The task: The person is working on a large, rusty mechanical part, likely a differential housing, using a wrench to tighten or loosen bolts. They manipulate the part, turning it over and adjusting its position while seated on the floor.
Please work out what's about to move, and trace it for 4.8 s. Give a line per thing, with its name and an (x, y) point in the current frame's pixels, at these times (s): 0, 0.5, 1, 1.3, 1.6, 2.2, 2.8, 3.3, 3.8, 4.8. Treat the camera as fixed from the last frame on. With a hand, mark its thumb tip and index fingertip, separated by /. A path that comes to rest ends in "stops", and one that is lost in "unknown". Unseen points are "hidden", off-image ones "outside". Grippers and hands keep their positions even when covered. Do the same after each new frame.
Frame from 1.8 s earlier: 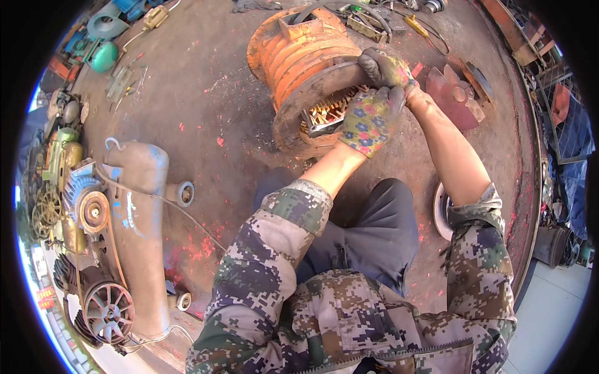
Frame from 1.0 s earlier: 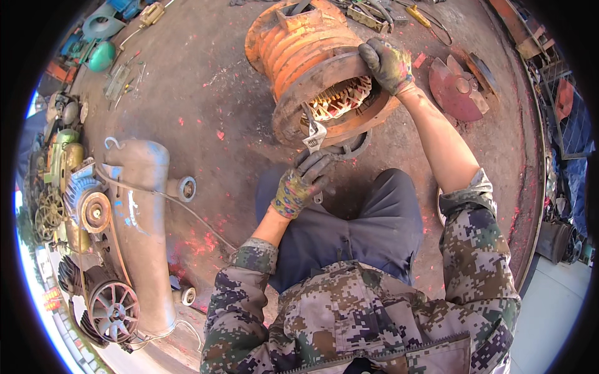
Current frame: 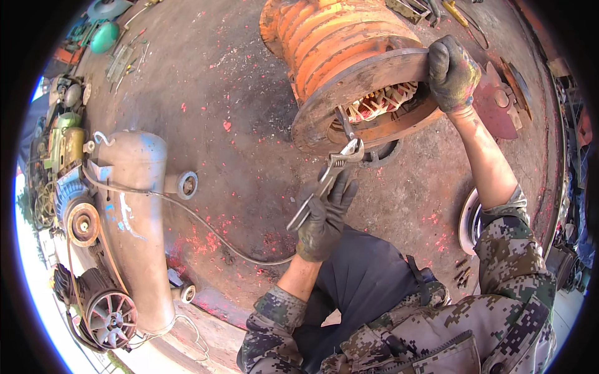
silver adjustable wrench: (323, 185) (309, 77) (376, 131) (374, 141) (367, 140) (406, 111) (436, 90) (340, 136) (289, 142) (398, 128)
dark L-shaped hex key: (345, 122) (359, 113) (368, 106) (366, 109) (372, 109) (389, 94) (401, 84) (364, 105) (372, 104) (388, 102)
left hand: (316, 202)/(317, 181) (350, 83)/(325, 67) (367, 151)/(373, 140) (367, 168)/(393, 161) (341, 169)/(358, 160) (342, 149)/(354, 134) (337, 95)/(335, 86) (289, 120)/(297, 108) (271, 100)/(290, 108) (301, 88)/(306, 104)
right hand: (428, 43)/(430, 49) (418, 44)/(421, 48) (447, 48)/(443, 39) (456, 42)/(451, 33) (381, 153)/(362, 133) (292, 157)/(269, 154) (451, 94)/(455, 73) (302, 140)/(301, 156) (285, 160)/(267, 131) (380, 134)/(388, 131)

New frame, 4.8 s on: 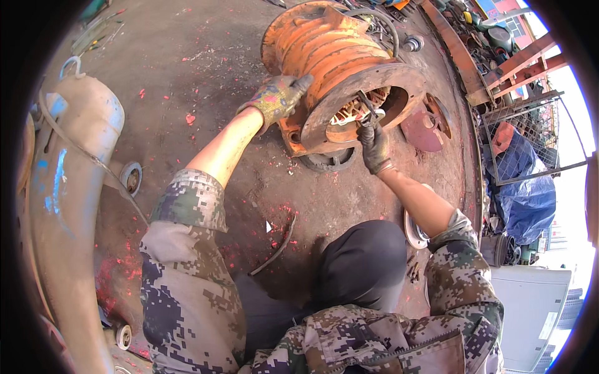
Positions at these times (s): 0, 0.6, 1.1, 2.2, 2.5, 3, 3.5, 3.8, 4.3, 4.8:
silver adjustable wrench: (372, 122) (360, 108) (392, 97) (344, 109) (356, 79) (392, 102) (327, 121) (343, 119) (377, 97) (393, 102)
dark L-shaped hex key: (366, 102) (363, 99) (359, 100) (350, 98) (352, 100) (355, 102) (357, 97) (356, 99) (357, 103) (363, 101)
left hand: (312, 77)/(295, 98) (294, 103)/(288, 125) (318, 93)/(312, 81) (295, 124)/(275, 144) (317, 69)/(310, 91) (308, 111)/(307, 109) (300, 125)/(286, 147) (290, 149)/(284, 156) (305, 64)/(309, 66) (308, 111)/(304, 105)
right hand: (361, 124)/(359, 127) (305, 127)/(290, 92) (407, 79)/(424, 60) (299, 135)/(283, 106) (347, 65)/(341, 24) (400, 107)/(415, 97) (320, 118)/(287, 141) (287, 151)/(272, 128) (371, 46)/(354, 28) (397, 92)/(408, 81)

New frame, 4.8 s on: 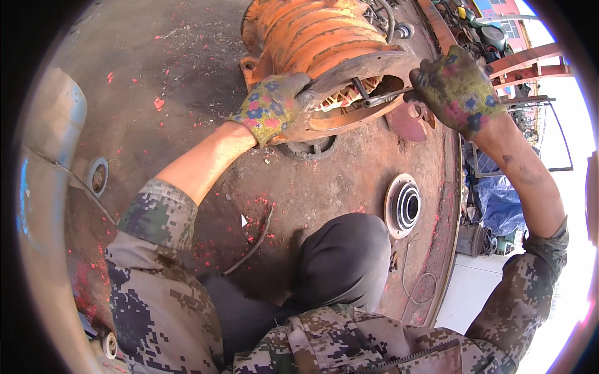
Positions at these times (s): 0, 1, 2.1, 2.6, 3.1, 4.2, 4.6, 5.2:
silver adjustable wrench: (395, 94) (337, 103) (349, 122) (320, 134) (400, 105) (331, 115) (318, 112) (353, 95)
dark L-shaped hex key: (361, 90) (350, 84) (365, 94) (355, 89) (353, 85) stops
left hand: (294, 95)/(290, 87) (271, 110)/(273, 115) (315, 94)/(303, 95) (308, 86)/(297, 87) (295, 87)/(293, 86) (304, 88)/(296, 88) (287, 118)/(279, 137) (270, 118)/(268, 122)
right hand: (402, 84)/(415, 74) (278, 139)/(276, 112) (350, 124)/(328, 130) (320, 134)/(302, 132) (410, 112)/(416, 110) (339, 119)/(320, 126) (302, 113)/(290, 129) (273, 125)/(226, 91)

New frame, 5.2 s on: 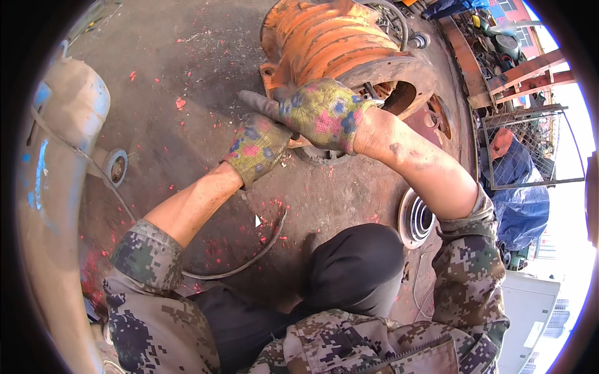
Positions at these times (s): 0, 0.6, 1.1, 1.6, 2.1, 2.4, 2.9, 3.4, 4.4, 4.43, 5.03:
silver adjustable wrench: (372, 103) (373, 93) (380, 98) (351, 122) (347, 140) (403, 143) (406, 97) (415, 97) (406, 95) (406, 96) (405, 89)
left hand: (294, 122)/(292, 126) (376, 47)/(370, 50) (345, 97)/(330, 91) (332, 108)/(325, 94) (331, 92)/(325, 92) (330, 93)/(320, 89) (328, 92)/(319, 88) (325, 92)/(320, 88) (332, 94)/(322, 91) (332, 94)/(322, 92) (328, 89)/(320, 91)
right hand: (295, 128)/(252, 93) (369, 65)/(342, 13) (397, 73)/(392, 63) (348, 132)/(307, 138) (358, 144)/(339, 149) (393, 148)/(386, 153) (426, 96)/(430, 91) (436, 92)/(435, 87) (432, 87)/(431, 85) (434, 89)/(432, 87) (420, 84)/(427, 79)

